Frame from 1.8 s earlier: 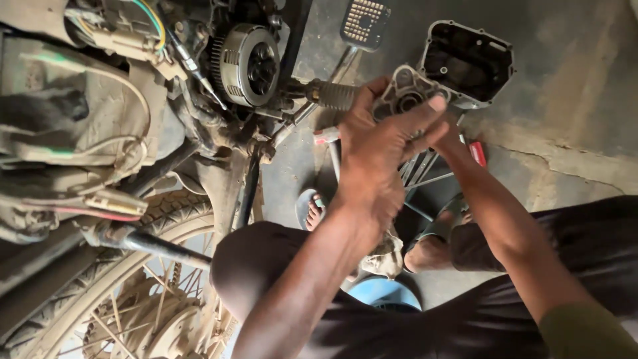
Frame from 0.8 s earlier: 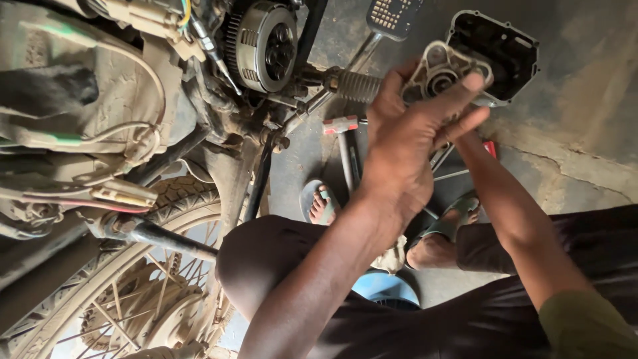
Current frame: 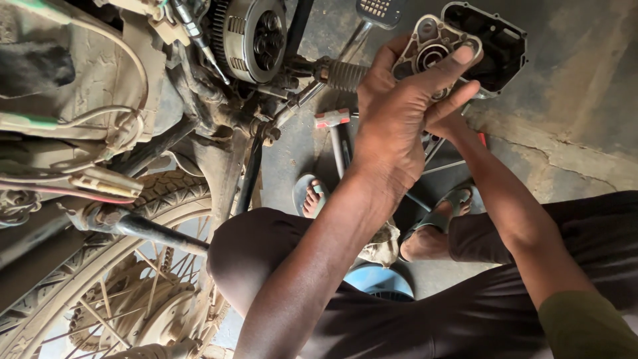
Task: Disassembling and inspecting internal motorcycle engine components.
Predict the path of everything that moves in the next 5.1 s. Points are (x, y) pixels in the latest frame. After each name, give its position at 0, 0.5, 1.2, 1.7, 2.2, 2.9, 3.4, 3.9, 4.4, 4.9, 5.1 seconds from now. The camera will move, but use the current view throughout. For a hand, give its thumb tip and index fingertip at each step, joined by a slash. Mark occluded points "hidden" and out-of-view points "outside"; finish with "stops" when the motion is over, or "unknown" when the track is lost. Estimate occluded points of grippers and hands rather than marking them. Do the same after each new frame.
metal clutch lifter plate with bearing: (434, 60) (424, 60) (413, 57) (424, 70) (450, 111) (459, 121) (453, 96) (460, 81) (455, 79) (444, 77) (433, 80)
small steel bolts: hidden hidden hidden hidden hidden (476, 80) (484, 61) (488, 63) hidden hidden hidden
left hand: (463, 61)/(435, 36) (453, 58)/(428, 33) (441, 53)/(415, 32) (449, 71)/(425, 48) (483, 113)/(454, 85) (488, 125)/(469, 99) (484, 104)/(462, 70) (492, 78)/(474, 35) (491, 73)/(473, 37) (471, 63)/(468, 36) (452, 60)/(454, 41)
right hand: (409, 118)/(409, 102) (406, 124)/(405, 110) (416, 127)/(412, 119) (416, 122)/(415, 105) (461, 45)/(458, 29) (495, 93)/(485, 66) (500, 75)/(489, 49) (506, 67)/(489, 51) (489, 75)/(473, 40) (487, 71)/(474, 30) (477, 76)/(463, 37)

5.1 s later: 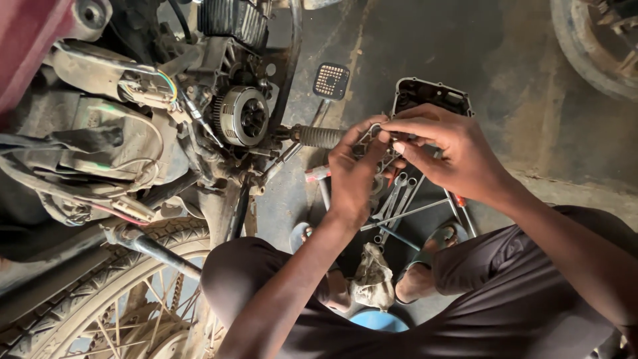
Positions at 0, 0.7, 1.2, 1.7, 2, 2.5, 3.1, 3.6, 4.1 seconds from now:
metal clutch lifter plate with bearing: (377, 148) (376, 149) (373, 149) (378, 151) (380, 152) (388, 155) (390, 159) (389, 153) (395, 154)
small steel bolts: hidden (430, 132) (393, 150) (394, 149) (431, 129) (435, 130) (427, 131) hidden hidden
left hand: (387, 134)/(389, 121) (387, 132)/(387, 118) (381, 132)/(382, 120) (379, 130)/(386, 121) (365, 120)/(391, 123) (378, 124)/(399, 127) (378, 126)/(401, 132) (371, 124)/(396, 129) (358, 120)/(401, 129)
right hand: (401, 146)/(385, 122) (434, 121)/(419, 119) (389, 160)/(393, 144) (390, 154)/(396, 143) (402, 142)/(403, 136) (405, 141)/(407, 138) (398, 145)/(403, 137) (421, 120)/(417, 109) (390, 142)/(391, 126)

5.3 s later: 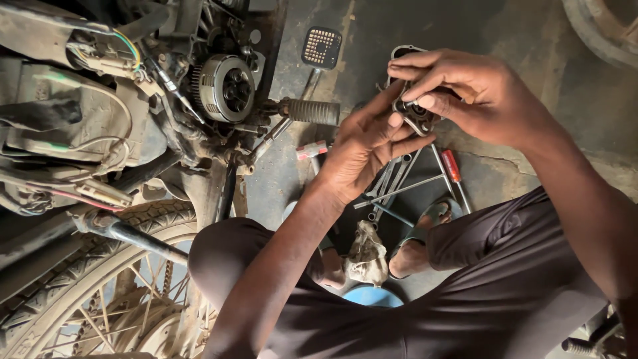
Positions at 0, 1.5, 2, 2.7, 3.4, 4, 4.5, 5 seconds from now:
metal clutch lifter plate with bearing: (414, 108) (403, 84) (392, 84) (393, 81) (386, 87) stops
left hand: (394, 116)/(407, 83) (381, 105)/(388, 68) (364, 95)/(377, 63) (374, 91)/(384, 83) (368, 98)/(376, 82) (368, 100)/(376, 86) stops
right hand: (424, 101)/(411, 95) (402, 112)/(394, 86) (390, 124)/(399, 60) (397, 114)/(405, 83) (390, 122)/(392, 107) (387, 122)/(387, 100) (389, 120)/(387, 108) (386, 121)/(384, 106)

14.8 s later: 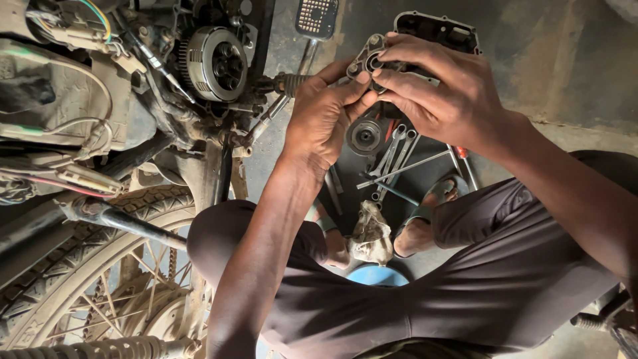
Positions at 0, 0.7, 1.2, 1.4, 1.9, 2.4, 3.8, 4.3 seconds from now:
left hand: (364, 75)/(369, 60) (363, 78)/(368, 57) (366, 72)/(374, 63) (368, 73)/(375, 62) (366, 73)/(372, 55) (365, 74)/(370, 53) (367, 72)/(367, 48) (366, 71)/(367, 48)
right hand: (377, 98)/(380, 79) (379, 102)/(376, 79) (391, 85)/(385, 78) (389, 88)/(385, 79) (387, 90)/(384, 75) (385, 89)/(381, 76) (377, 93)/(377, 72) (374, 94)/(377, 70)

